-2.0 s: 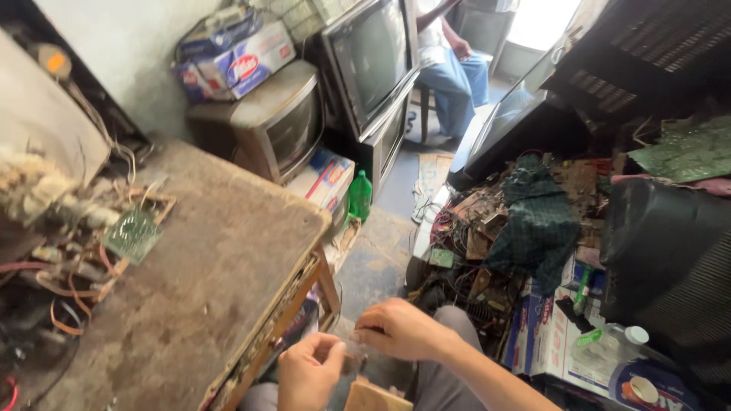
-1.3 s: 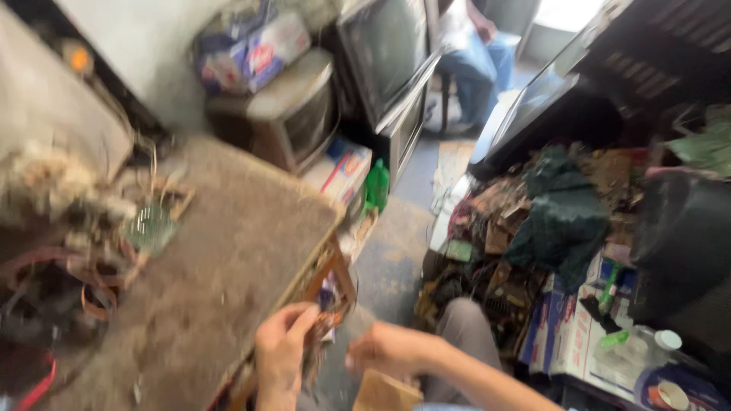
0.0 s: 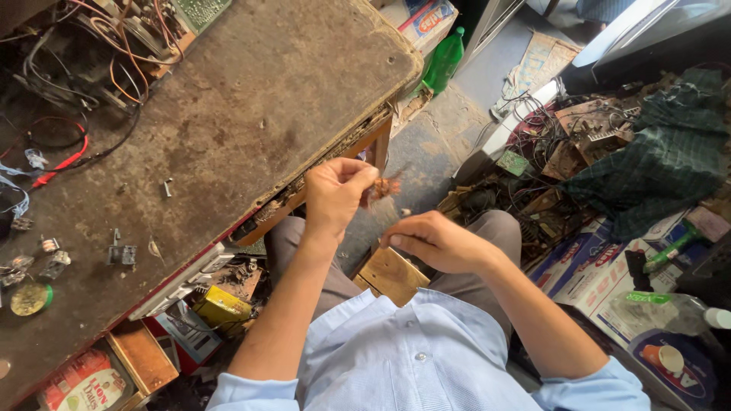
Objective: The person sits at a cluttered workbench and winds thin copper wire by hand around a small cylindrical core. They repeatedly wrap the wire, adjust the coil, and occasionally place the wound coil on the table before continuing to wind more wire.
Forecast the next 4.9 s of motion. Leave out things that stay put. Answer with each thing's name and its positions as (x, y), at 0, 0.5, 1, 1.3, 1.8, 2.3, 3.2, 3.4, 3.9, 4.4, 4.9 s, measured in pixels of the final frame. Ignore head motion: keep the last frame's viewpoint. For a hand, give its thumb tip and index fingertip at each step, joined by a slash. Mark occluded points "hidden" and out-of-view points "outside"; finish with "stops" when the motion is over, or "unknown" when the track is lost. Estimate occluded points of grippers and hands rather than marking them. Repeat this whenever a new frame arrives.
copper wire bundle: (383, 187) (387, 198) (387, 221) (369, 183) (379, 203) (380, 207) (382, 218) (364, 198) (347, 187) (341, 224) (328, 203)
small white cylindrical core: (405, 212) (410, 223) (415, 232) (411, 231) (403, 230) (408, 230) (411, 226) (412, 225) (408, 211) (435, 187) (427, 201)
left hand: (379, 163)/(378, 165) (376, 174)/(376, 178) (384, 194)/(381, 195) (361, 156)/(360, 159) (378, 178)/(376, 182) (377, 180)/(375, 181) (385, 190)/(385, 188) (369, 177)/(373, 164) (336, 165)/(359, 181) (341, 207)/(343, 224) (360, 223)/(341, 212)
right hand: (391, 240)/(382, 238) (373, 236)/(365, 237) (391, 211)/(387, 213) (386, 227)/(372, 211) (393, 200)/(391, 199) (399, 198)/(398, 192) (394, 203)/(394, 196) (397, 184)/(393, 198) (410, 224)/(403, 195) (454, 170)/(433, 175) (423, 196)/(419, 185)

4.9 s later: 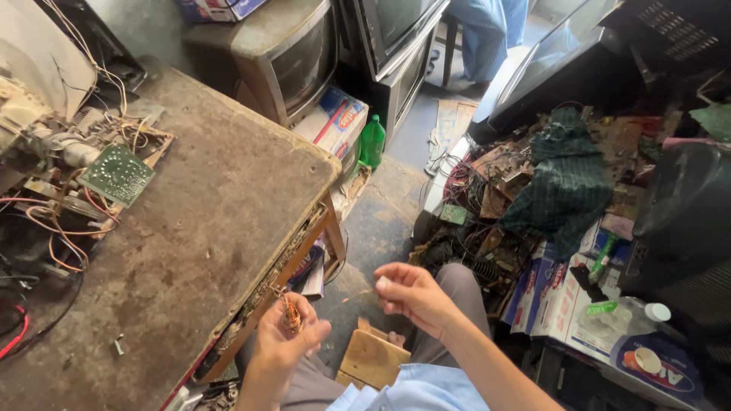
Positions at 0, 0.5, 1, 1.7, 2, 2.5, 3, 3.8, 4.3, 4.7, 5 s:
copper wire bundle: (292, 316) (298, 316) (282, 315) (270, 317) (269, 319) (261, 328) (249, 332) (228, 333) (207, 339) (184, 351) (174, 357)
small white cylindrical core: (384, 284) (406, 287) (410, 283) (408, 282) (413, 286) (409, 290) (411, 285) (407, 288) (413, 284) stops
left hand: (326, 327)/(307, 320) (325, 320)/(314, 319) (309, 319)/(297, 315) (297, 321)/(286, 318) (296, 322)/(284, 318) (288, 331)/(277, 327) (277, 335)/(265, 330) (256, 336)/(245, 331) (236, 339)/(222, 335) (218, 349)/(205, 346) (208, 353)/(194, 347)
right hand: (379, 282)/(374, 272) (405, 289)/(399, 277) (419, 276)/(407, 270) (415, 276)/(399, 275) (431, 277)/(408, 278) (419, 281)/(402, 273) (420, 276)/(409, 273) (410, 280)/(397, 280) (417, 280)/(407, 279) (416, 273)/(400, 280) (419, 273)/(404, 280)

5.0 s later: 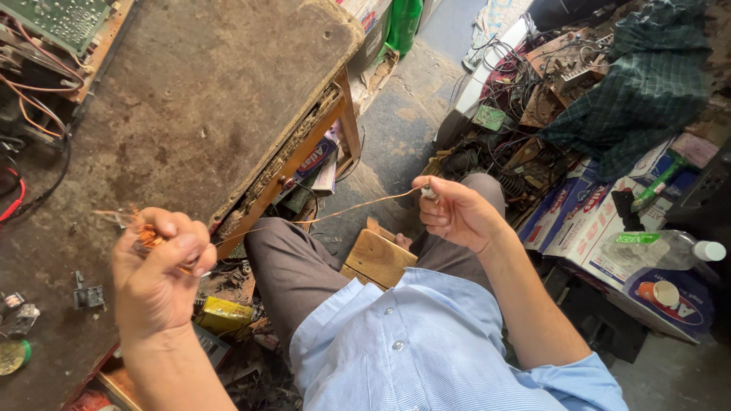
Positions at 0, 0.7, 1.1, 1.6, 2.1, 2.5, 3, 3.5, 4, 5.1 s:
copper wire bundle: (147, 237) (88, 254) (65, 271) (59, 262) (34, 283) (250, 186) (320, 129) (305, 138) (315, 148) (366, 206)
small white cylindrical core: (428, 193) (418, 191) (420, 185) (412, 196) (419, 189) (391, 204) hidden hidden hidden hidden
left hand: (187, 237)/(170, 230) (135, 254)/(113, 260) (116, 264)/(90, 271) (109, 258)/(85, 264) (88, 272)/(59, 282) (282, 189)/(262, 189) (314, 135)/(289, 103) (302, 130)/(302, 132) (299, 136)/(300, 136) (360, 189)/(358, 190)
right hand: (435, 178)/(417, 183) (432, 183)/(414, 182) (429, 170)/(421, 184) (423, 178)/(410, 185) (423, 168)/(419, 187) (418, 149)/(420, 133) (367, 168)/(350, 155) (351, 167)/(343, 164) (362, 190)/(358, 195) (358, 194)/(356, 191)

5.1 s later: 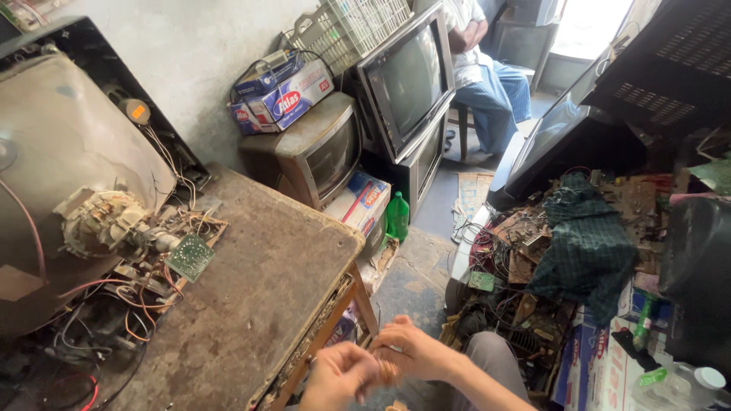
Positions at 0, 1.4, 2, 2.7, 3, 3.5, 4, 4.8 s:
copper wire bundle: (383, 371) (355, 360) (364, 350) (337, 340) (330, 342) (308, 349) (307, 355) (272, 363)
small white cylindrical core: hidden (388, 368) (399, 355) (409, 344) (405, 357) (413, 350) (408, 353) (410, 364)
left hand: (376, 356)/(374, 357) (347, 348)/(343, 351) (368, 360)/(370, 339) (353, 336)/(350, 335) (347, 338)/(342, 333) (326, 344)/(322, 341) (323, 351)/(319, 346) (290, 356)/(286, 350)
right hand: (375, 360)/(373, 359) (384, 378)/(373, 366) (399, 368)/(387, 340) (412, 342)/(400, 326) (404, 356)/(401, 343) (408, 356)/(404, 340) (407, 352)/(397, 339) (418, 371)/(403, 348)

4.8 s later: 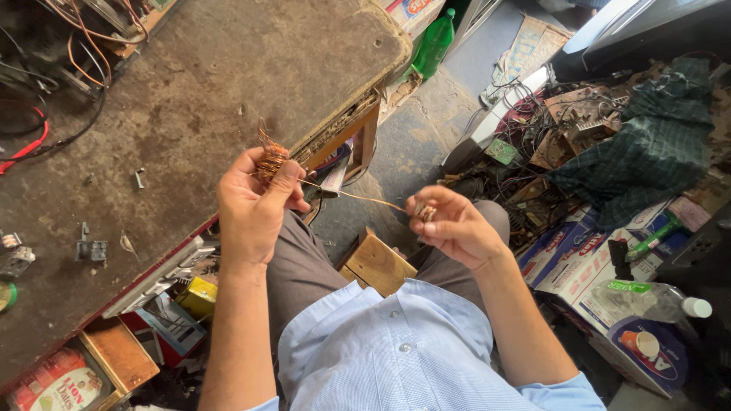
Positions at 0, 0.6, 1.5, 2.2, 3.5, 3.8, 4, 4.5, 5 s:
copper wire bundle: (271, 163) (255, 170) (366, 202) (355, 186) (296, 182) (295, 184) (285, 183) (264, 189) (265, 192)
small white cylindrical core: (424, 212) (422, 209) hidden (432, 194) (429, 203) (436, 205) (432, 198) (414, 217) (428, 199)
left hand: (295, 162)/(290, 154) (280, 168)/(267, 162) (402, 211)/(391, 207) (387, 200)/(377, 197) (331, 190)/(320, 180) (330, 192)/(319, 184) (321, 193)/(307, 182) (301, 194)/(285, 184) (294, 180)/(285, 184)
right hand: (430, 221)/(421, 194) (435, 195)/(417, 190) (421, 181)/(422, 174) (430, 201)/(422, 174) (437, 213)/(421, 189) (438, 209)/(433, 191) (437, 204)/(426, 186) (417, 210)/(419, 206) (428, 211)/(418, 183)

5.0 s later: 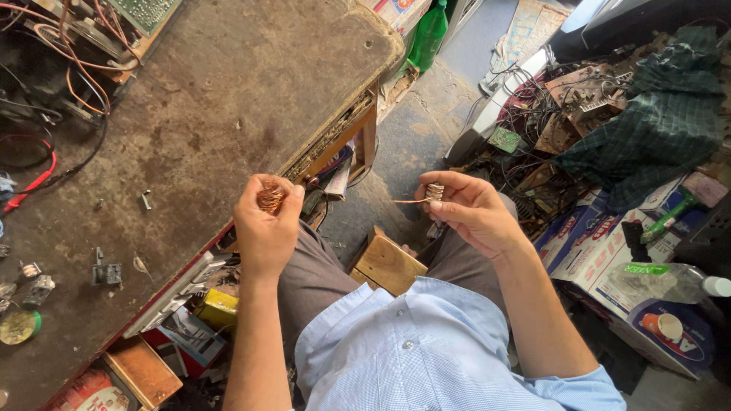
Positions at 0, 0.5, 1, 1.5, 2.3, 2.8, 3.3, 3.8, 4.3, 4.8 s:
copper wire bundle: (271, 200) (346, 205) (415, 251) (309, 197) (351, 202) (337, 203) (321, 204) (303, 208) (316, 231) (258, 222)
small white cylindrical core: (434, 193) (430, 183) (418, 186) (414, 210) (418, 208) (421, 200) (426, 195) (427, 195) (429, 195) (423, 199)
left hand: (298, 185)/(290, 190) (402, 230)/(369, 204) (458, 259)/(433, 240) (357, 176)/(332, 188) (381, 206)/(361, 205) (367, 202)/(350, 204) (351, 198)/(334, 204) (338, 197)/(320, 208) (355, 220)/(333, 230) (304, 207)/(284, 217)
right hand: (435, 205)/(423, 178) (423, 196)/(420, 170) (419, 208)/(413, 177) (429, 223)/(408, 196) (420, 212)/(416, 197) (432, 202)/(416, 184) (435, 207)/(425, 184) (436, 200)/(431, 183) (434, 184)/(427, 173) (435, 195)/(421, 182)

